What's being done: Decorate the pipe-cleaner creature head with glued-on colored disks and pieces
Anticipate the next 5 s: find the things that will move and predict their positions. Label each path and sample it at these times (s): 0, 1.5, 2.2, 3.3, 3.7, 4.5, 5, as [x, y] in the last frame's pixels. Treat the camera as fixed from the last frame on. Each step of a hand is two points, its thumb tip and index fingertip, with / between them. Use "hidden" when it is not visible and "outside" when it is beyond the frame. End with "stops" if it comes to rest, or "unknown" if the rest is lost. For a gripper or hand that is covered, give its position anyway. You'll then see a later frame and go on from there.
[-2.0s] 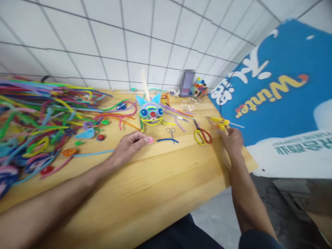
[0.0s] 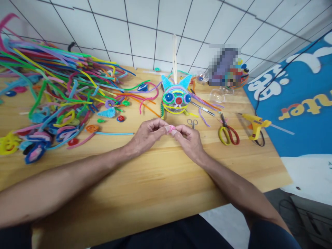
right hand: [172, 130]/[171, 135] [178, 127]/[175, 134] [173, 131]/[172, 134] [172, 130]/[173, 136] [173, 131]/[172, 136] [173, 132]/[174, 138] [172, 133]/[174, 139]

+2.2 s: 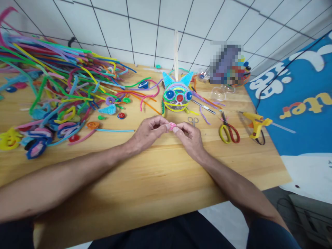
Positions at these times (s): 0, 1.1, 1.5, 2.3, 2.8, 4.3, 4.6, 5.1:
small pink disk: [172, 127] [173, 128] [172, 128] [173, 129] [173, 129] [177, 137] [176, 136] [175, 132]
left hand: [174, 126]/[168, 130] [174, 128]/[171, 131] [173, 128]/[169, 131] [172, 129]/[168, 133] [172, 129]/[168, 133] [170, 140]/[176, 140] [171, 139]/[175, 139] [171, 135]/[172, 136]
right hand: [174, 128]/[173, 132] [173, 128]/[173, 134] [174, 128]/[173, 134] [174, 129]/[175, 136] [173, 130]/[174, 137] [177, 138]/[173, 138] [176, 137]/[174, 137] [175, 133]/[173, 137]

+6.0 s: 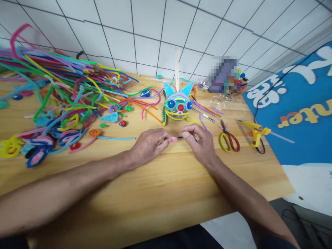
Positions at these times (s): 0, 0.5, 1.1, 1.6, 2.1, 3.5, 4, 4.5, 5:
right hand: [183, 132]/[182, 134] [180, 143]/[179, 142] [175, 145]/[173, 145] stops

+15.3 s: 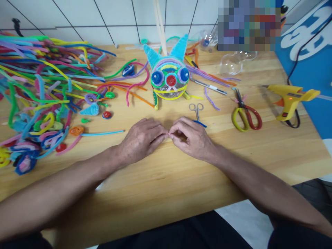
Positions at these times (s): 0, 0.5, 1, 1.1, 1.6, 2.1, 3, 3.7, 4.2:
right hand: [173, 133]/[172, 137] [172, 134]/[172, 137] [173, 133]/[172, 136] [172, 134]/[171, 137] [173, 133]/[168, 134] [174, 135]/[167, 138] [171, 133]/[170, 130] [171, 135]/[168, 133] [173, 133]/[173, 137]

